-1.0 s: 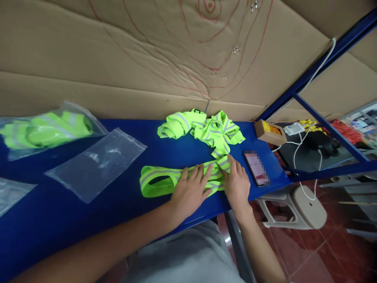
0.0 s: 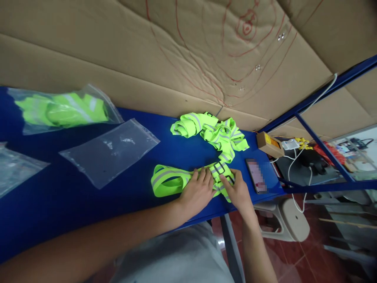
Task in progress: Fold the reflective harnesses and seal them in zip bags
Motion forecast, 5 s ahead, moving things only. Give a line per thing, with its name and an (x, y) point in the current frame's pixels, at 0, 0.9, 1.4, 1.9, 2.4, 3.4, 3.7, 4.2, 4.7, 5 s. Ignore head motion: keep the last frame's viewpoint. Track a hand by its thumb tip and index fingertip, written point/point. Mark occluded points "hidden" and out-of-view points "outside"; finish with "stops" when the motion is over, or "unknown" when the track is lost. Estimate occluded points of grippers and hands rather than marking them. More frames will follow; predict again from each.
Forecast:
neon green reflective harness: (191, 178) (202, 175) (209, 181) (214, 172) (213, 173) (205, 169) (204, 168) (193, 164) (195, 166) (188, 167)
clear zip bag: (112, 152) (112, 152) (112, 152) (112, 152) (112, 152) (112, 152) (112, 152) (131, 143) (155, 171) (155, 172)
left hand: (215, 188)/(212, 173) (206, 194)/(204, 177) (211, 202)/(203, 179) (210, 197)/(214, 180) (196, 177)/(205, 169) (206, 170)/(201, 164) (207, 174)/(202, 165) (157, 150)/(145, 119) (182, 183)/(189, 153) (182, 187)/(191, 154)
right hand: (222, 175)/(227, 171) (210, 184)/(209, 175) (210, 181)/(216, 174) (221, 174)/(225, 169) (218, 175)/(212, 170) (200, 177)/(200, 160) (200, 177)/(202, 156) (188, 175)/(193, 153) (189, 178)/(194, 154) (186, 182)/(189, 159)

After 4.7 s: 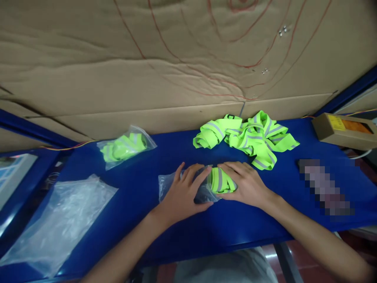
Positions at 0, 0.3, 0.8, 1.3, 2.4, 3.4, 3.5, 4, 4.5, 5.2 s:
neon green reflective harness: (222, 181) (215, 181) (214, 188) (211, 187) (212, 186) (213, 188) (214, 191) (209, 195) (201, 202) (205, 199)
clear zip bag: (184, 189) (185, 190) (181, 195) (177, 190) (181, 186) (199, 197) (198, 202) (196, 211) (202, 213) (210, 201)
left hand: (211, 200)/(211, 168) (212, 204)/(214, 169) (212, 205)/(213, 172) (209, 211)/(207, 173) (207, 189)/(210, 173) (218, 211)/(210, 168) (218, 206)/(213, 170) (212, 187)/(213, 183) (214, 192)/(215, 182) (198, 172)/(210, 171)
right hand: (217, 195)/(219, 167) (215, 198)/(214, 173) (217, 187)/(210, 167) (221, 202)/(210, 179) (211, 188)/(210, 178) (212, 183)/(218, 170) (215, 177)/(222, 170) (222, 192)/(211, 174) (219, 191)/(217, 182) (222, 177)/(226, 175)

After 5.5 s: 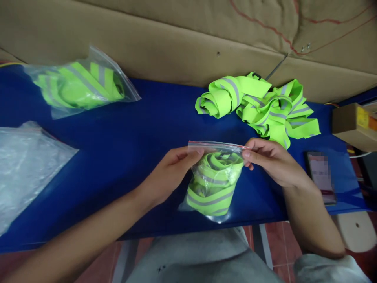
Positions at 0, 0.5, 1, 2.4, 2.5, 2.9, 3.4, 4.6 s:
neon green reflective harness: (214, 183) (206, 190) (209, 192) (203, 201) (202, 202) (212, 197) (211, 190) (81, 99)
clear zip bag: (213, 181) (207, 187) (208, 190) (204, 199) (203, 200) (213, 195) (213, 184) (82, 97)
left hand: (211, 148)/(219, 152) (213, 156)/(212, 158) (214, 156)/(213, 157) (217, 168)/(213, 170) (217, 168)/(215, 169) (212, 165)/(224, 163) (210, 159)/(211, 132) (123, 130)/(114, 87)
right hand: (241, 154)/(243, 159) (237, 160)/(239, 161) (227, 162)/(228, 164) (224, 169)/(221, 168) (222, 171)/(222, 170) (235, 167)/(235, 166) (243, 154)/(242, 147) (244, 148)/(235, 144)

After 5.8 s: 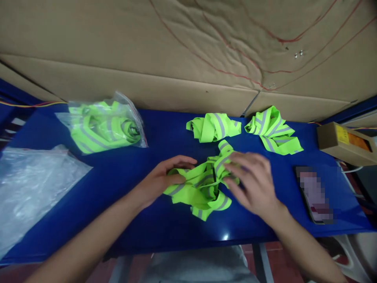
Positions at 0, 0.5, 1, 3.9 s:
neon green reflective harness with black buckles: (203, 185) (200, 178) (197, 172) (167, 168)
left hand: (189, 178)/(195, 163) (195, 190)/(198, 164) (182, 170)/(182, 169) (191, 213)/(204, 199)
right hand: (225, 181)/(221, 171) (233, 165)/(221, 149) (226, 165)/(221, 151) (207, 180)/(206, 169)

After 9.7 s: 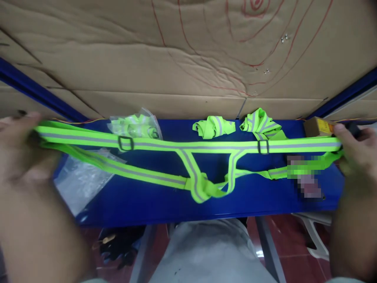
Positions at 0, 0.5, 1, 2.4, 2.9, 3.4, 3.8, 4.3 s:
neon green reflective harness with black buckles: hidden hidden (206, 146) (207, 163) (196, 159) (199, 153) (197, 159) (199, 164)

